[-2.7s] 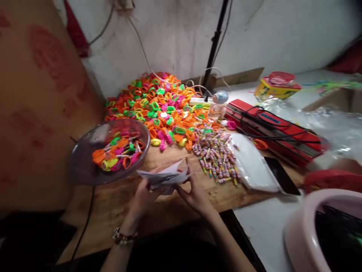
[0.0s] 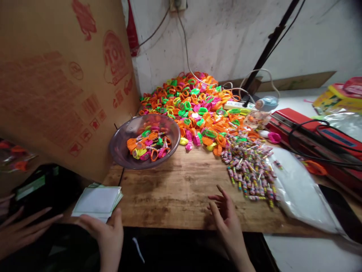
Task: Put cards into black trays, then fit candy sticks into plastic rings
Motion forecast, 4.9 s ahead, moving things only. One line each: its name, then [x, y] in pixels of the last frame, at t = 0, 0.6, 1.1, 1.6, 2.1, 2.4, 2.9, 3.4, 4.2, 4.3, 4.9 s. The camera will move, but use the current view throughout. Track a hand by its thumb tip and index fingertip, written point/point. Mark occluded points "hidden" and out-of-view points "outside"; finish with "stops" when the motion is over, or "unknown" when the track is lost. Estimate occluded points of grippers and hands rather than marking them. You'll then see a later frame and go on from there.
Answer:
pink plastic ring: hidden hidden [193, 170] [192, 167] [187, 179] [186, 181] [186, 183] [185, 185] hidden hidden hidden
wrapped candy stick: hidden hidden hidden hidden [196, 180] [196, 186] [197, 190] [197, 187] hidden hidden hidden
yellow plastic ring: [183, 141] [183, 141] [183, 141] [183, 141] [183, 141] [183, 141] [183, 141] [183, 141] [183, 141] [183, 141] [196, 163]
right hand: [212, 202]/[216, 188] [205, 160]/[201, 153] [230, 172]/[228, 168] [231, 176]/[226, 170] [197, 189]/[193, 180] [196, 190]/[198, 181] [199, 193]/[199, 188] [198, 190]/[199, 187] [213, 167]/[217, 159] [230, 168]/[227, 165] [213, 159]/[211, 152]

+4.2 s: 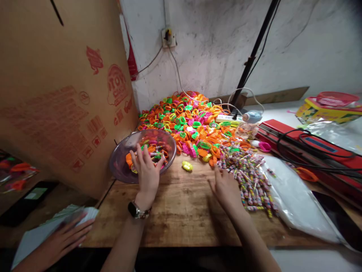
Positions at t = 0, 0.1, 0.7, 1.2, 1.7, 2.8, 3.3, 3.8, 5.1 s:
yellow plastic ring: [187, 166] [187, 166] [194, 175] [183, 178] [181, 180] [176, 193] [174, 206] [179, 186] hidden
wrapped candy stick: hidden hidden [206, 172] [194, 179] [191, 182] [184, 194] hidden hidden hidden
wrapped candy stick: hidden hidden hidden hidden hidden [197, 182] [197, 182] [197, 182] [207, 183]
left hand: [157, 167]/[149, 155] [186, 162]/[182, 154] [200, 181]/[197, 171] [188, 181]/[187, 175] [188, 182]/[187, 176] [183, 193]/[183, 189] [185, 204]/[185, 205] [182, 179]/[180, 177] [190, 185]/[189, 176]
right hand: [210, 180]/[213, 171] [227, 179]/[224, 177] [209, 171]/[207, 164] [195, 179]/[193, 173] [193, 184]/[188, 177] [185, 193]/[185, 191] [188, 207]/[189, 211] [187, 189]/[186, 185] [209, 186]/[204, 179]

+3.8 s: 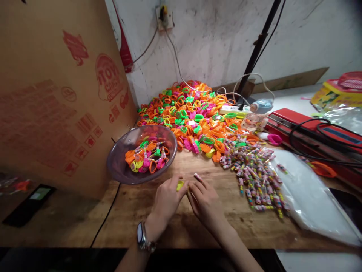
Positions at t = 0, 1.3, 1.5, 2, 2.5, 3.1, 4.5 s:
wrapped candy stick: [199, 178] [210, 180] [209, 184] [208, 190] [202, 188] hidden hidden
green plastic ring: hidden [194, 191] [195, 191] [192, 188] [194, 189] [192, 189] [164, 149]
orange plastic ring: hidden [210, 172] [210, 172] [210, 172] [210, 172] [210, 172] [211, 164]
left hand: [182, 179]/[180, 177] [192, 184]/[191, 174] [193, 195]/[195, 186] [194, 190]/[195, 181] [196, 193]/[195, 176] [194, 194]/[190, 174] [212, 162]/[207, 158]
right hand: [189, 189]/[187, 185] [212, 184]/[207, 176] [211, 187]/[206, 181] [209, 193]/[203, 187] [206, 195]/[200, 179] [198, 194]/[197, 177] [226, 176]/[222, 171]

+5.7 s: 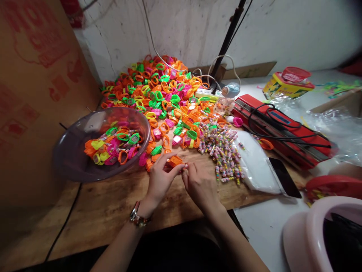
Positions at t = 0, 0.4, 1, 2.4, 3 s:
pink plastic ring: [176, 165] [176, 165] [181, 162] [162, 168] hidden
wrapped candy stick: hidden hidden [204, 163] [174, 172] hidden
right hand: [185, 168]/[185, 167] [202, 169]/[209, 156] [204, 167]/[200, 158] [177, 174]/[176, 164] [212, 152]/[210, 152]

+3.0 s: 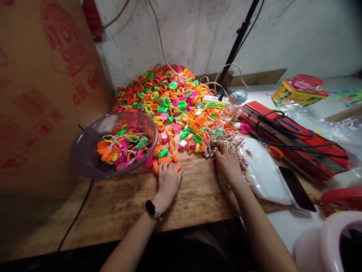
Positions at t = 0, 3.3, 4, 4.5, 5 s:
pink plastic ring: hidden [168, 181] [159, 171] [161, 174] [161, 183]
wrapped candy stick: hidden hidden [175, 174] [172, 175] [169, 189]
left hand: [183, 172]/[181, 169] [169, 184]/[166, 186] [161, 171]/[156, 165] [164, 175]/[159, 167] [164, 186]/[161, 177]

